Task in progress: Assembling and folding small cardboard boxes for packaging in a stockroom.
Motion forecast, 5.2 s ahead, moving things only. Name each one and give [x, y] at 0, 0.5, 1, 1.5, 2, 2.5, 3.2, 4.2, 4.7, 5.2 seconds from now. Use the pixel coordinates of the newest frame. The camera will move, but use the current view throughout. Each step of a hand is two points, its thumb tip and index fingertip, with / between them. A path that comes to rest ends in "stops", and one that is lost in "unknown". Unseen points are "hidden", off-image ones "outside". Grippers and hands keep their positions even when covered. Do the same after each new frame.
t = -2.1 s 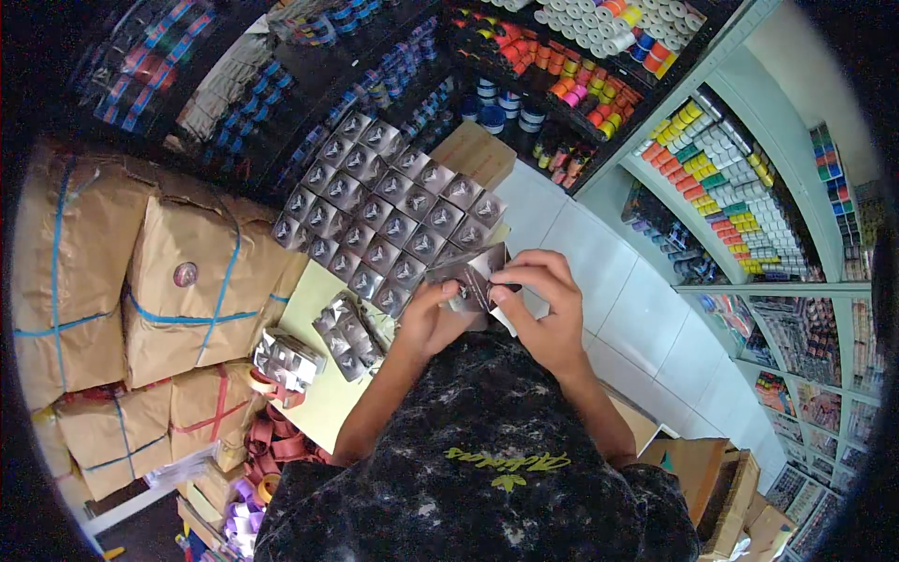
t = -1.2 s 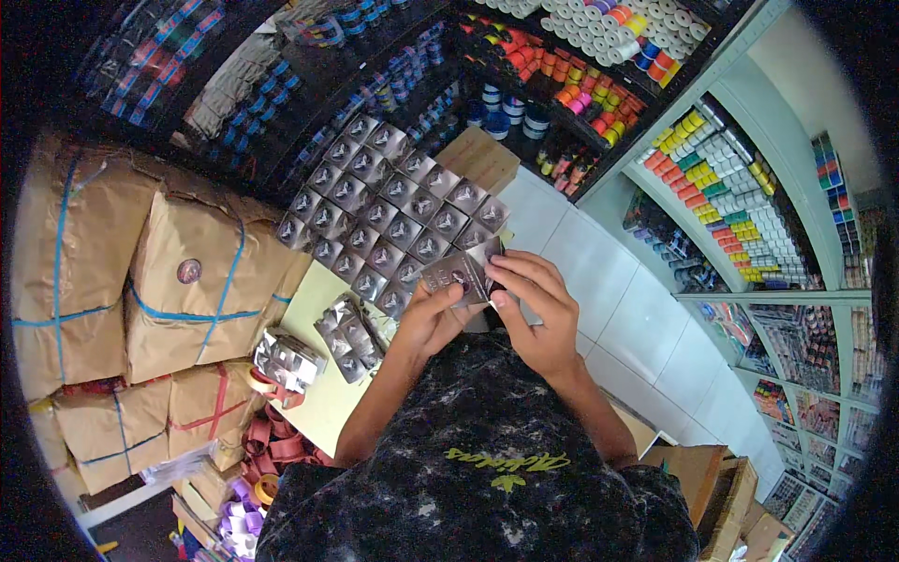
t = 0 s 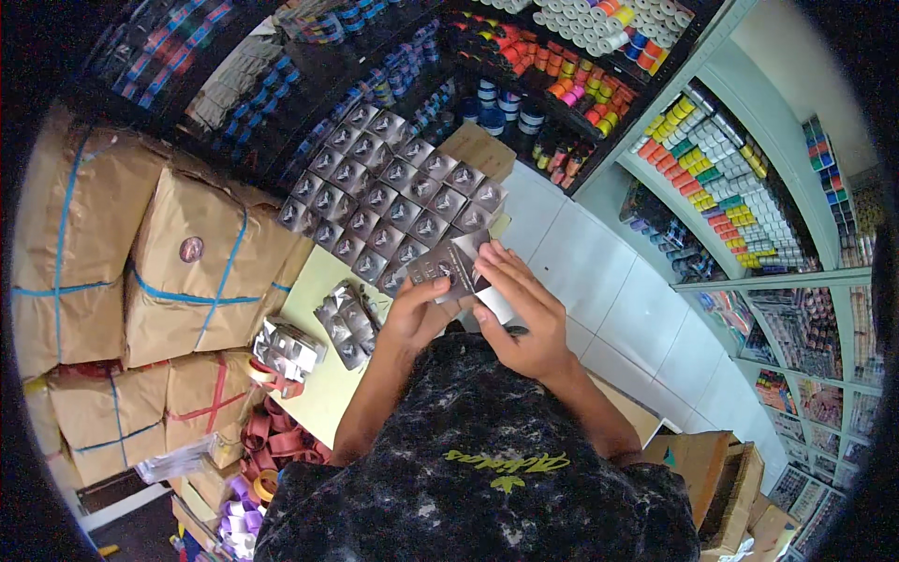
small silver-gray cardboard box with logo: [452, 268] [453, 297] [459, 310] [460, 307] [459, 295] [454, 293] [446, 285] [455, 284] [468, 266] [489, 274]
left hand: [441, 282]/[460, 248] [431, 309]/[455, 280] [439, 321]/[461, 293] [440, 317]/[461, 281] [439, 311]/[459, 271] [429, 314]/[454, 269] [428, 307]/[451, 259] [435, 314]/[460, 263] [432, 266]/[449, 251] [448, 270]/[456, 254]
right hand: [485, 306]/[484, 260] [504, 321]/[512, 298] [493, 333]/[502, 309] [495, 331]/[494, 313] [497, 316]/[498, 297] [486, 315]/[496, 275] [480, 302]/[491, 270] [486, 305]/[499, 258] [505, 267]/[509, 231] [523, 261]/[496, 241]

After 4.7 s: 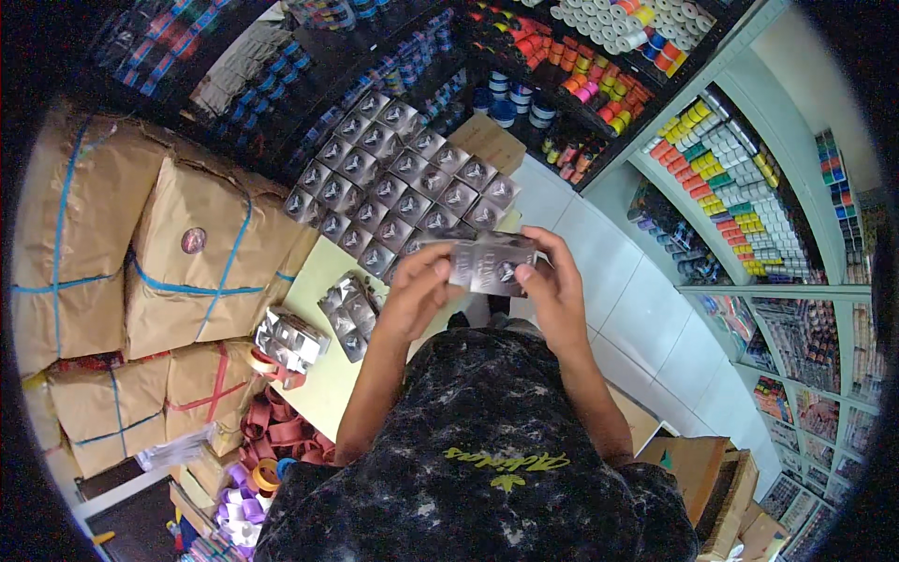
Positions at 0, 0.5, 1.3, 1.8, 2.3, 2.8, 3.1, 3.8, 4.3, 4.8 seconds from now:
small silver-gray cardboard box with logo: [480, 266] [502, 275] [483, 276] [497, 271] [494, 271] [496, 277] [494, 269] stops
left hand: [444, 265]/[461, 249] [460, 269]/[468, 252] [474, 264]/[482, 243] [484, 272]/[486, 245] [489, 274]/[471, 245] [493, 289]/[491, 244] [494, 283]/[488, 239] [494, 279]/[489, 242] stops
right hand: [518, 269]/[524, 232] [537, 263]/[510, 241] [516, 263]/[507, 234] [501, 280]/[495, 245] [511, 271]/[511, 250] [536, 248]/[517, 254] [556, 242]/[536, 235] [538, 247]/[552, 229] [538, 246]/[546, 231] [549, 246]/[553, 244]

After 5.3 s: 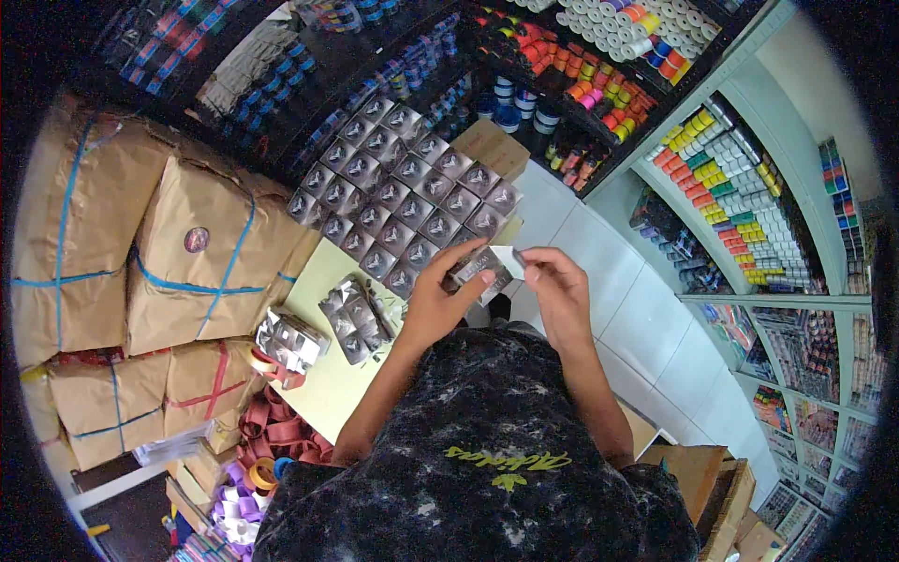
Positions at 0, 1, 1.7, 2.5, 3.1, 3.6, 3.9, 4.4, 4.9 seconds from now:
small silver-gray cardboard box with logo: [486, 271] [478, 267] [468, 264] [467, 266] [469, 268] [469, 269] [469, 270] [470, 270] [476, 272]
left hand: [488, 277]/[481, 244] [499, 286]/[475, 236] [485, 276]/[464, 234] [475, 279]/[470, 239] [480, 277]/[472, 241] [478, 274]/[473, 248] stops
right hand: [525, 271]/[523, 254] [513, 285]/[515, 256] [494, 290]/[501, 259] [487, 289]/[488, 258] [492, 281]/[497, 251] [489, 282]/[496, 253] [491, 286]/[493, 253] [487, 292]/[484, 257] [491, 290]/[494, 244]

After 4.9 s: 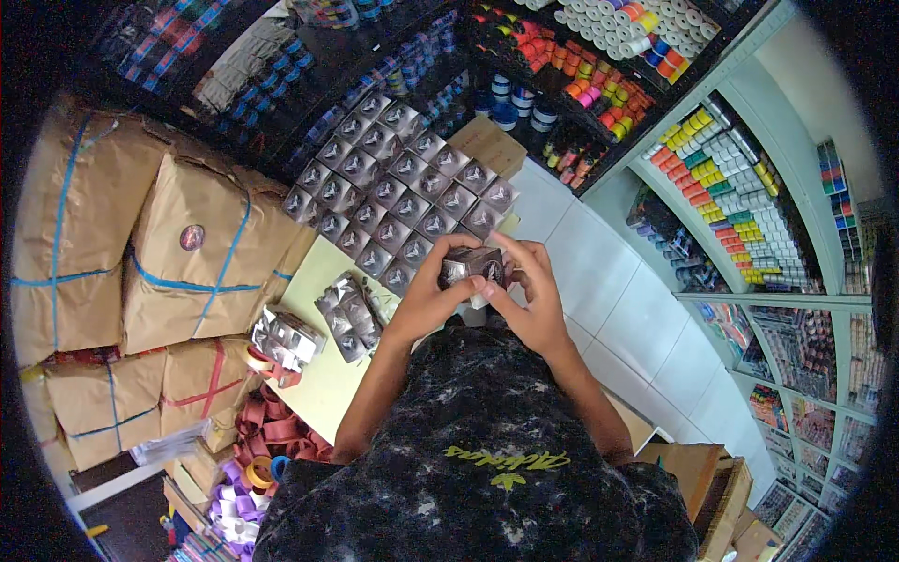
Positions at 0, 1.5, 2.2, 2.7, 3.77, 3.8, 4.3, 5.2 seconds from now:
small silver-gray cardboard box with logo: [473, 270] [493, 259] [486, 247] [477, 239] [402, 245] [400, 245] [350, 245] [321, 220]
left hand: [483, 282]/[476, 244] [484, 274]/[478, 228] [484, 273]/[468, 215] [478, 267]/[457, 210] [402, 270]/[378, 250] [399, 271]/[374, 252] [353, 263]/[340, 256] [321, 234]/[316, 232]
right hand: [488, 287]/[491, 242] [488, 287]/[521, 220] [494, 275]/[509, 214] [492, 266]/[502, 208] [434, 258]/[427, 231] [431, 259]/[423, 232] [388, 261]/[380, 235] [349, 250]/[343, 225]

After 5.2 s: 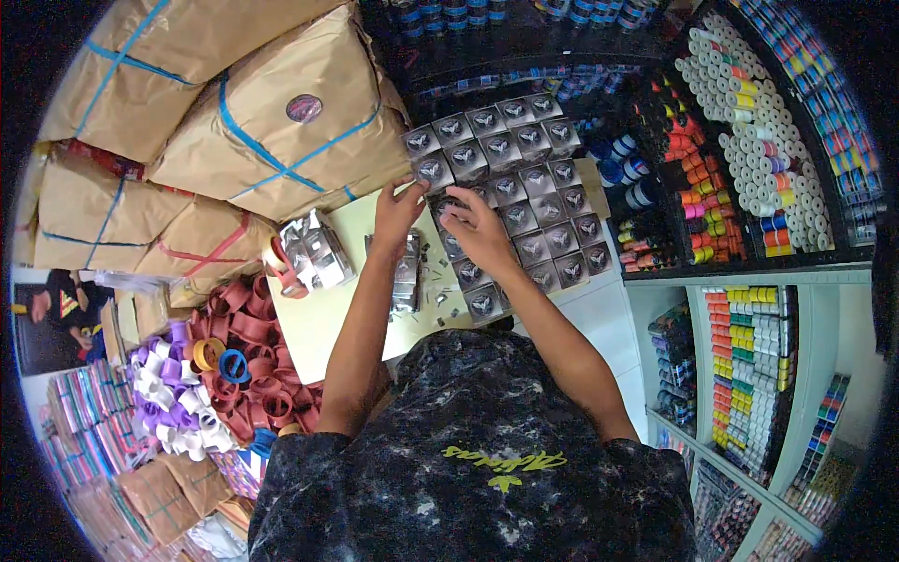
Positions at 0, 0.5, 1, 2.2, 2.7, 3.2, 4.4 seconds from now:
left hand: [421, 184]/[413, 178] [424, 181]/[416, 176] [422, 183]/[418, 178] [382, 271]/[372, 257] [392, 283]/[373, 259] [382, 274]/[366, 261] [376, 266]/[369, 253]
right hand: [443, 219]/[449, 191] [440, 220]/[446, 191] [438, 220]/[446, 190] [404, 290]/[413, 262] [406, 297]/[417, 265] [410, 294]/[422, 268] [418, 296]/[435, 273]

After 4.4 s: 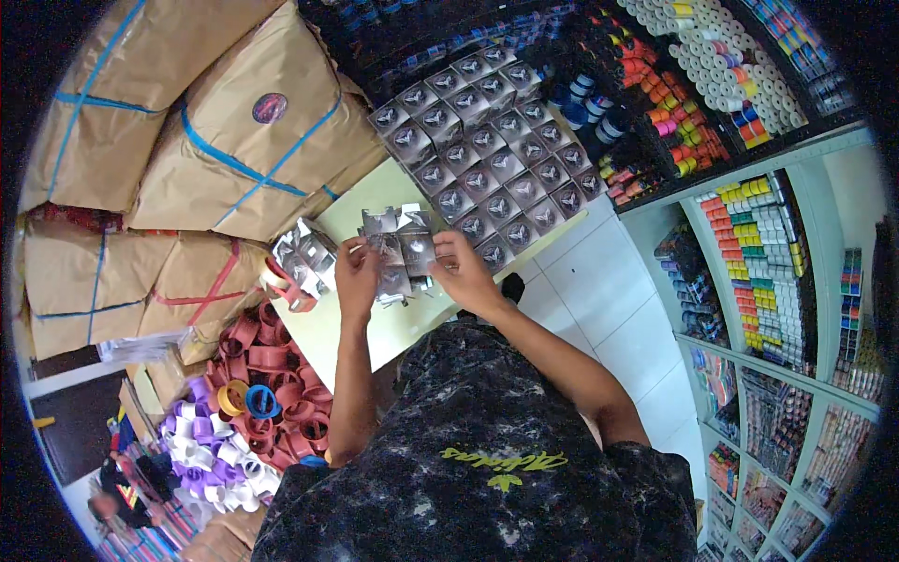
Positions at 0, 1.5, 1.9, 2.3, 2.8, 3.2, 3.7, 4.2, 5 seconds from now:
flat silver-gray box blank: [399, 253] [575, 232] [574, 228] [577, 223] [580, 220] [576, 226] [586, 237] [585, 226] [578, 253]
left hand: [376, 250]/[366, 241] [550, 201]/[544, 173] [526, 194]/[544, 174] [515, 188]/[537, 171] [528, 187]/[537, 169] [539, 203]/[538, 178] [571, 229]/[555, 191] [572, 217]/[542, 183] [579, 254]/[574, 248]
right hand: [427, 268]/[436, 241] [562, 303]/[570, 266] [563, 304]/[569, 268] [561, 305]/[575, 256] [557, 302]/[574, 252] [553, 301]/[570, 262] [549, 300]/[576, 252] [569, 292]/[592, 260] [583, 279]/[586, 287]

